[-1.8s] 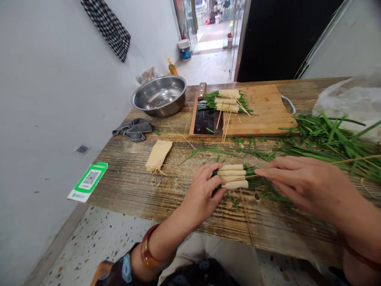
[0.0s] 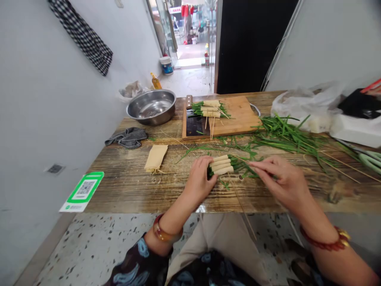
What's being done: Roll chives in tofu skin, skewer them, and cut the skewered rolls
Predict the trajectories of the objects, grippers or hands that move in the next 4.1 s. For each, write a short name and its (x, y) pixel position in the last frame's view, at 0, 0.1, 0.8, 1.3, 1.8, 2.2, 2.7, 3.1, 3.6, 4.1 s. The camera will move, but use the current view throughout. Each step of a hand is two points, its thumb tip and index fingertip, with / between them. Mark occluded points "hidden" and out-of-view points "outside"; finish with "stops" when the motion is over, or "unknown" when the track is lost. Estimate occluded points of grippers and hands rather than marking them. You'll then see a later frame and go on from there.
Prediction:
bamboo skewer: (265, 169) (259, 196) (241, 199) (240, 197) (239, 196) (235, 193) (232, 189) (228, 186) (226, 181) (225, 177)
right hand: (259, 171)/(249, 165) (258, 196)/(247, 185) (240, 200)/(230, 188) (239, 200)/(229, 188) (237, 198)/(228, 188) (236, 197)/(228, 188) (232, 193)/(228, 192) (230, 189)/(227, 189) (228, 183)/(224, 182) (226, 179)/(223, 179)

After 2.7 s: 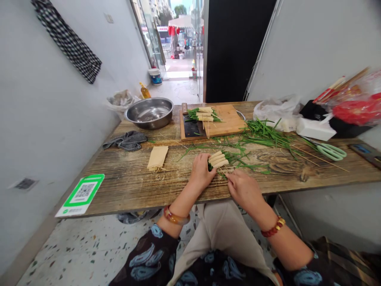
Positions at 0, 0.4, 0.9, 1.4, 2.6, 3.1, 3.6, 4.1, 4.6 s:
skewered tofu skin chive rolls: (218, 160) (218, 160) (217, 159) (217, 158) (215, 166) (216, 163) (227, 168) (228, 171) (226, 172)
bamboo skewer: (229, 178) (225, 176) (223, 172) (222, 169) (223, 179) (225, 179) (241, 183) stops
right hand: (230, 180)/(226, 181) (228, 178)/(224, 179) (225, 173)/(221, 174) (223, 170)/(220, 171) (223, 181)/(221, 182) (224, 183)/(220, 178) (234, 192)/(230, 183) (235, 193)/(231, 187) (233, 191)/(227, 186)

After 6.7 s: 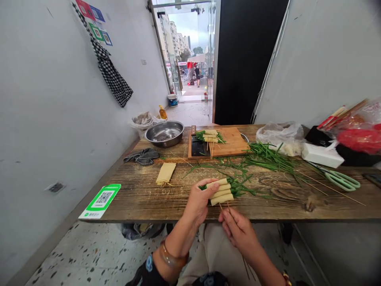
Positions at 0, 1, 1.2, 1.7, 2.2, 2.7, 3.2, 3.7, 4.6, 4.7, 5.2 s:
skewered tofu skin chive rolls: (220, 191) (211, 182) (242, 165) (238, 132) (225, 133) stops
bamboo skewer: (231, 214) (224, 199) hidden hidden hidden hidden hidden hidden hidden hidden hidden
tofu skin sheet: (166, 172) (166, 172) (166, 172) (166, 172) (166, 172) (166, 172) (167, 170) (168, 172) (157, 168) (172, 171) (216, 184)
left hand: (222, 184)/(219, 181) (212, 174)/(210, 173) (222, 179)/(223, 175) (200, 185)/(201, 182) (199, 184)/(199, 184) (171, 172)/(172, 169) (168, 181)/(170, 174) (165, 177)/(169, 176) (156, 164)/(159, 166) (180, 170)/(183, 171) (201, 191)/(206, 187)
right hand: (224, 211)/(220, 222) (227, 210)/(222, 216) (253, 202)/(249, 201) (243, 144)/(241, 148) (230, 145)/(232, 149) (208, 214)/(199, 202) (229, 177)/(227, 169) (232, 200)/(228, 190) (233, 200)/(229, 191) (233, 199)/(229, 190) (235, 194)/(229, 187)

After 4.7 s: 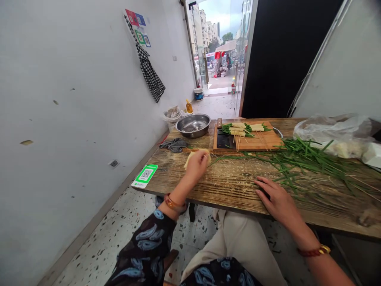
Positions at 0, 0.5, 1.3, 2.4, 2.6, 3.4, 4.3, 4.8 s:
tofu skin sheet: (198, 156) (239, 174) (244, 173) (241, 175) (241, 176) (239, 175) (241, 179) (241, 179)
small bunch of chives: hidden (291, 173) (292, 168) (293, 164) (284, 165) (260, 154) (255, 160) (250, 158)
left hand: (206, 156)/(208, 158) (224, 178)/(229, 175) (242, 189)/(246, 183) (241, 191)/(245, 186) (241, 191)/(244, 186) (240, 193)/(243, 187) (235, 175)/(239, 167) (250, 162)/(252, 165)
right hand: (257, 191)/(253, 182) (260, 186)/(253, 179) (296, 166)/(290, 160) (306, 159)/(298, 161) (287, 165)/(290, 168) (270, 157)/(267, 154) (266, 164)/(263, 164) (251, 160)/(250, 158)

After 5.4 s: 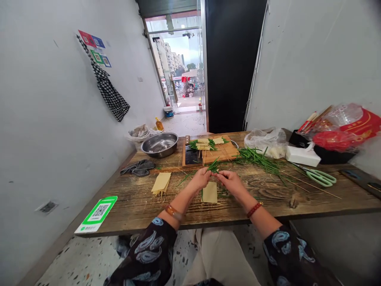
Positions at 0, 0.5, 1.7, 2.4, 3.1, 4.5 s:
small bunch of chives: (214, 168) (214, 171) (216, 169) (213, 179) (211, 179) (210, 191)
left hand: (213, 171)/(213, 175) (217, 173)/(216, 178) (211, 180)/(211, 176) (212, 180)/(216, 184) (209, 187)/(209, 189) (205, 191)/(209, 191)
right hand: (216, 175)/(214, 176) (214, 173)/(212, 170) (224, 174)/(222, 180) (215, 187)/(215, 189) (217, 179)/(211, 168) (215, 192)/(211, 190)

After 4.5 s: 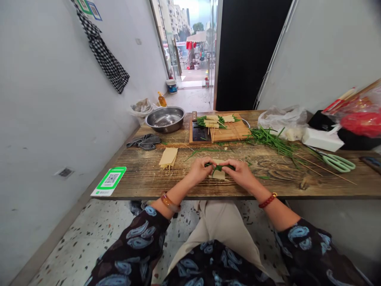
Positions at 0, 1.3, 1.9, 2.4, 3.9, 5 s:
tofu skin sheet: (218, 171) (218, 171) (218, 171) (216, 166) (216, 164) (216, 163)
small bunch of chives: (217, 168) (205, 161) (217, 163) (220, 168) (217, 172) (220, 168)
left hand: (212, 168)/(216, 168) (210, 147)/(216, 163) (215, 165)/(218, 164) (214, 171)/(216, 173) (215, 176)/(216, 175) (216, 172)/(216, 172)
right hand: (223, 169)/(218, 167) (217, 163)/(210, 161) (218, 164)/(216, 163) (221, 170)/(219, 169) (220, 172)/(220, 176) (221, 168)/(220, 172)

